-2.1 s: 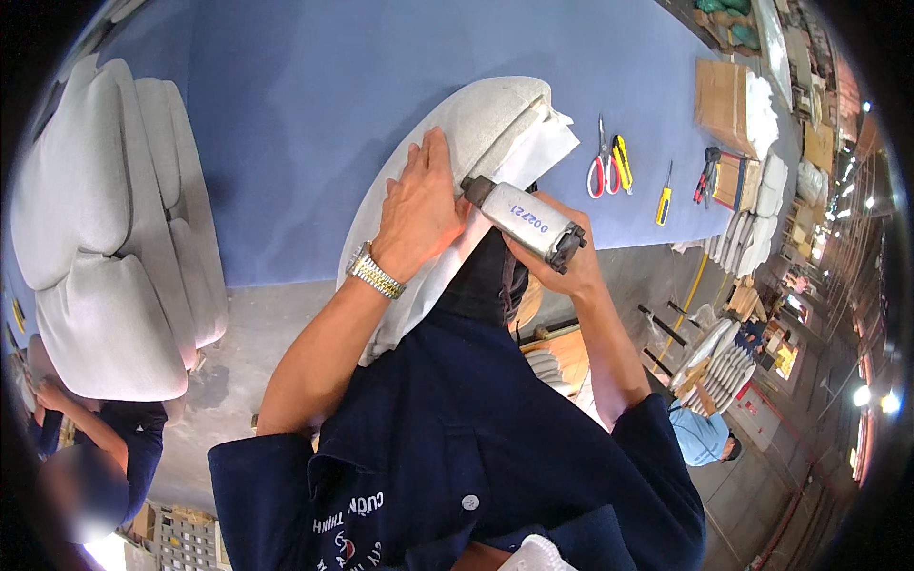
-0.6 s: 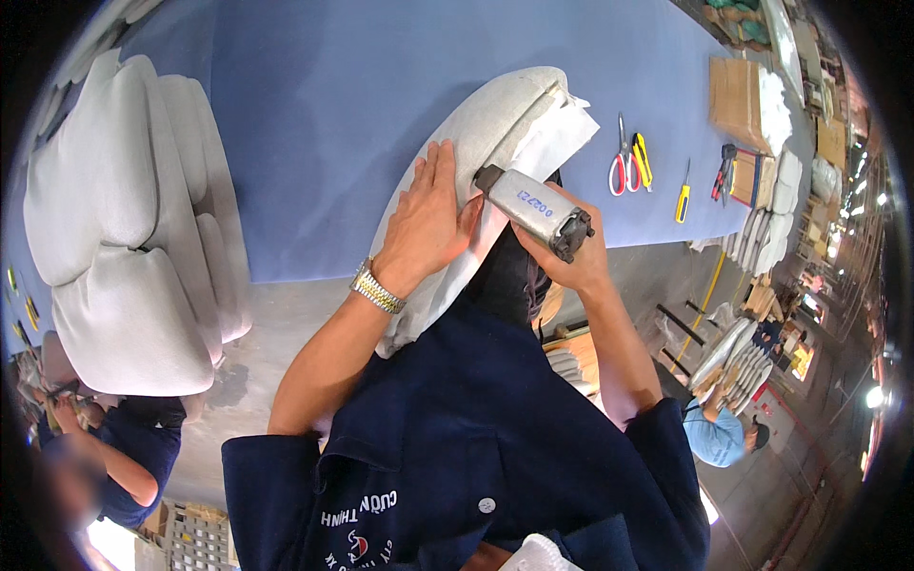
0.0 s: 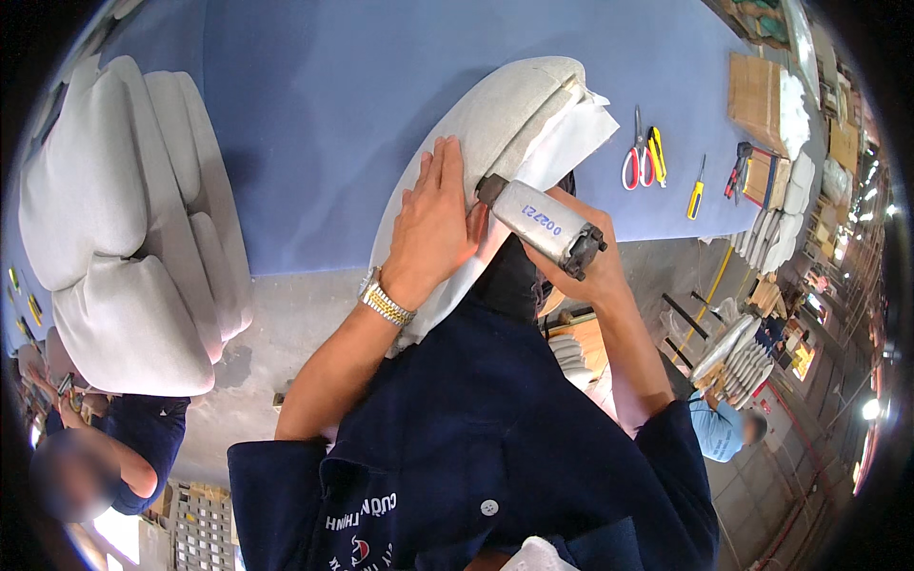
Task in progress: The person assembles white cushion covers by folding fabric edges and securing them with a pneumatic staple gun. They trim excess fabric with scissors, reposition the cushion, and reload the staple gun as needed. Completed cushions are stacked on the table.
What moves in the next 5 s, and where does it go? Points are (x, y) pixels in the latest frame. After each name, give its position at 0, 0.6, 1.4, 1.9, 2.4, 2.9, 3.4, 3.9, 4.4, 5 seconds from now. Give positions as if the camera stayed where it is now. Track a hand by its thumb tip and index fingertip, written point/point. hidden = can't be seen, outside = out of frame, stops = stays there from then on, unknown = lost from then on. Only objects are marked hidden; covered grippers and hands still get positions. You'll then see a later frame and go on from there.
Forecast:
light grey cushion with white fabric edge: (478, 178) (474, 180) (461, 160) (469, 189) (469, 185) (476, 180) (476, 182) (475, 186) (479, 182) (468, 190)
silver pneumatic staple gun: (540, 224) (541, 233) (478, 200) (541, 190) (525, 201) (531, 228) (534, 233) (533, 248) (533, 259) (524, 238)
left hand: (480, 207)/(446, 138) (480, 212)/(451, 140) (434, 199)/(401, 118) (425, 160)/(428, 126) (471, 205)/(423, 144) (465, 214)/(426, 150) (469, 221)/(429, 153) (472, 229)/(431, 157) (469, 233)/(433, 155) (452, 228)/(424, 164)
right hand: (521, 251)/(532, 218) (525, 259)/(531, 226) (476, 228)/(477, 192) (520, 220)/(526, 192) (509, 228)/(513, 195) (518, 246)/(516, 224) (523, 253)/(522, 228) (522, 267)/(520, 241) (525, 278)/(522, 245) (514, 266)/(514, 237)

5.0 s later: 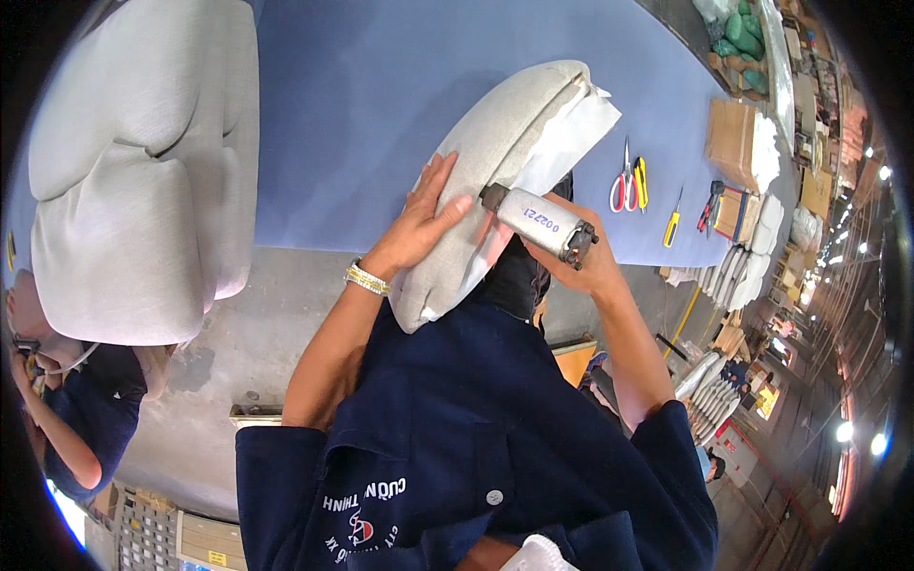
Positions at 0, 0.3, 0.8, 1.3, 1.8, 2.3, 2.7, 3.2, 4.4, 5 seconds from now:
light grey cushion with white fabric edge: (488, 183) (495, 178) (492, 182) (494, 185) (493, 182) (499, 186) (496, 187) (466, 155) (379, 84) (379, 84)
silver pneumatic staple gun: (540, 224) (539, 227) (538, 245) (535, 253) (532, 262) (540, 266) (526, 265) (595, 332) (455, 379) (428, 427)
left hand: (473, 212)/(447, 157) (489, 230)/(449, 163) (479, 239)/(450, 167) (474, 238)/(450, 164) (472, 235)/(449, 164) (473, 247)/(452, 165) (471, 246)/(451, 166) (439, 181)/(429, 124) (438, 564)/(444, 561) (394, 458)/(403, 466)
right hand: (527, 250)/(531, 222) (524, 251)/(528, 224) (530, 256)/(529, 235) (525, 270)/(525, 243) (522, 276)/(521, 251) (526, 280)/(524, 247) (519, 288)/(519, 247) (566, 335)/(584, 324) (448, 392)/(459, 372) (420, 429)/(426, 424)

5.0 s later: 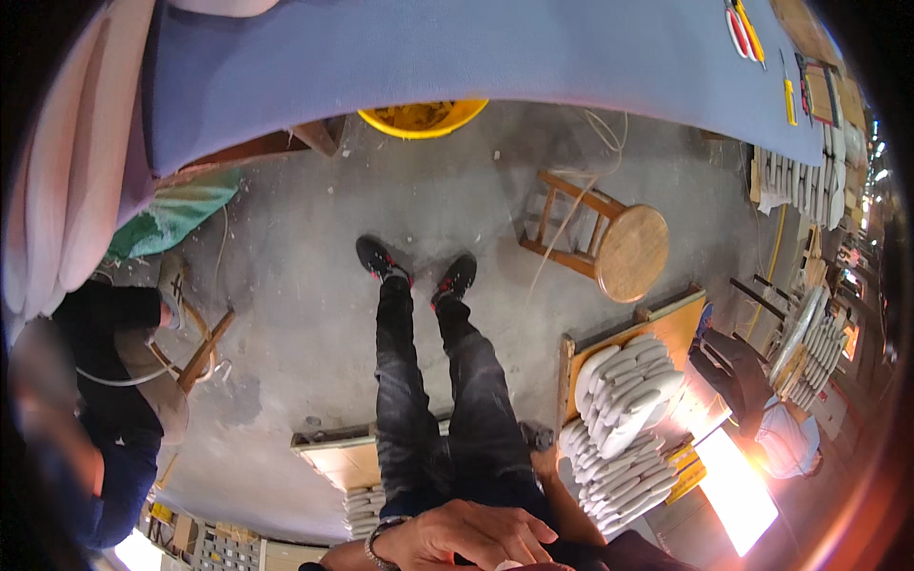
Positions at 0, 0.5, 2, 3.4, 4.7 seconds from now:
light grey cushion with white fabric edge: (226, 6) (226, 6) (226, 6) outside outside
silver pneumatic staple gun: (537, 437) (544, 398) (717, 58) outside outside
left hand: outside outside (194, 26)/(206, 49) (535, 121)/(549, 121) outside
right hand: (527, 441)/(534, 433) (534, 408)/(542, 397) (698, 76)/(710, 59) outside/(693, 1) outside

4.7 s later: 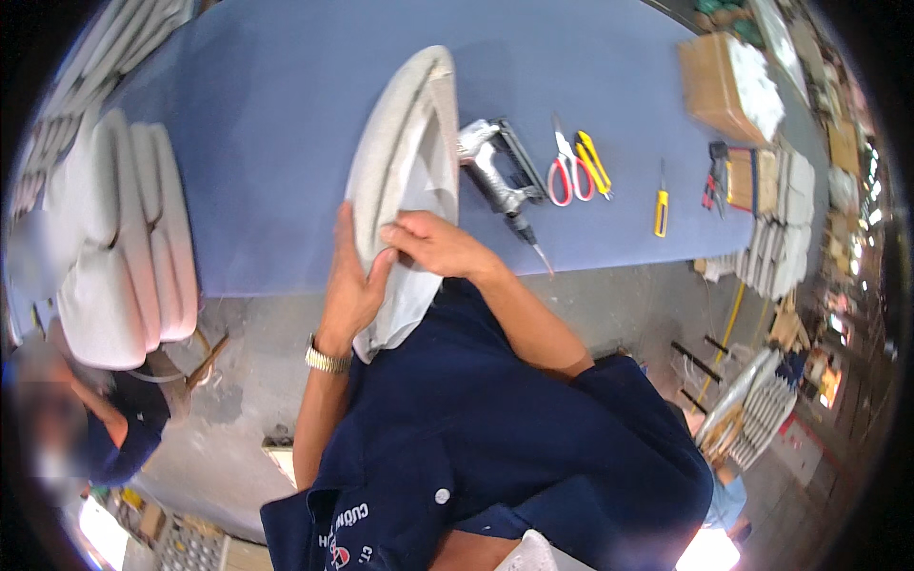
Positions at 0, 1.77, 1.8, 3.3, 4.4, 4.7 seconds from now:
light grey cushion with white fabric edge: (404, 193) (412, 198) (413, 198) (382, 189) (323, 143) (323, 143)
silver pneumatic staple gun: (498, 167) (455, 266) (458, 266) (479, 253) (490, 435) (448, 480)
left hand: (387, 250)/(346, 205) (412, 266)/(365, 210) (411, 266)/(364, 210) (362, 224)/(326, 175) (381, 569)/(424, 515) outside
right hand: (382, 238)/(386, 244) (452, 287)/(426, 238) (451, 287)/(426, 238) (471, 276)/(475, 226) (500, 444)/(516, 423) (460, 490)/(472, 471)

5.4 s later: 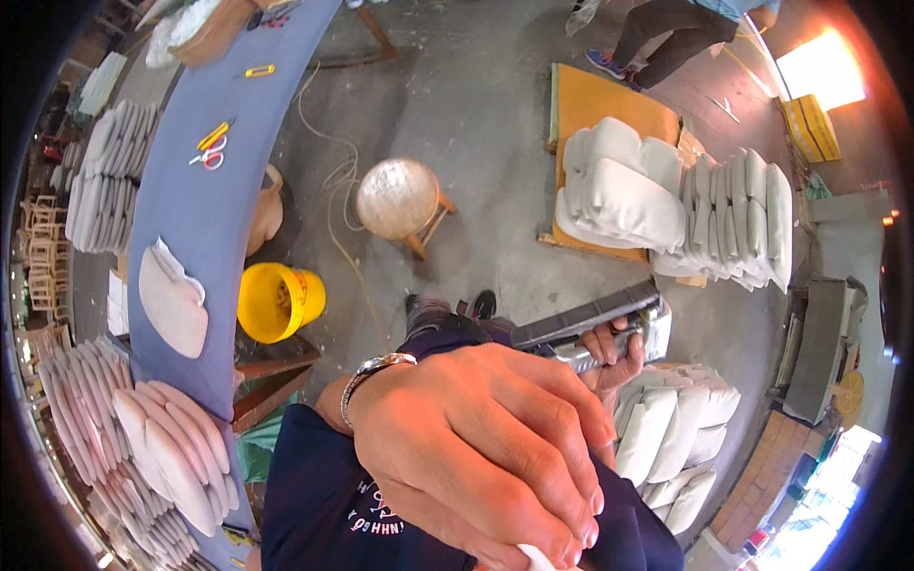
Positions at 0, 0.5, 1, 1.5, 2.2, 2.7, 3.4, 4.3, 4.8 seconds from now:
silver pneumatic staple gun: (600, 331) (657, 281) (596, 86) outside outside outside outside outside outside
strip of staples: hidden hidden hidden hidden hidden hidden hidden (274, 29) outside
left hand: (511, 568)/(557, 546) (648, 302)/(655, 298) outside outside outside outside outside (267, 28)/(267, 28) outside
right hand: (635, 339)/(623, 313) (686, 289)/(678, 269) (621, 68)/(606, 64) outside outside outside outside outside outside

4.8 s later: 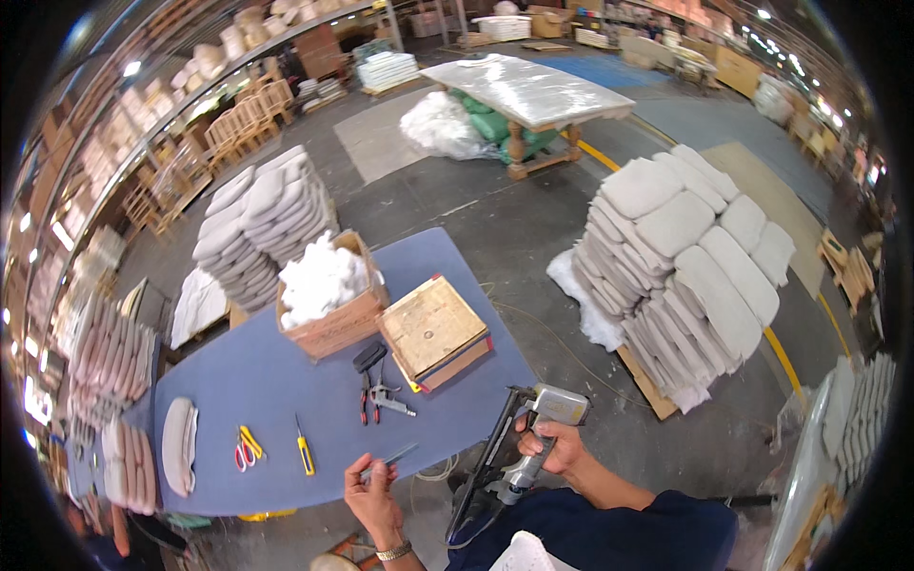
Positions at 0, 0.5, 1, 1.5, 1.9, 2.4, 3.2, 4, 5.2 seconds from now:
silver pneumatic staple gun: (526, 443) (465, 529) outside outside outside outside outside (186, 546) (152, 508)
strip of staples: (391, 458) (407, 567) outside hidden hidden hidden hidden hidden hidden
left hand: (380, 464)/(369, 456) outside/(391, 570) outside outside unknown
right hand: (542, 429)/(525, 419) (474, 515)/(448, 513) outside outside outside outside outside (193, 533)/(191, 527) (162, 510)/(156, 501)

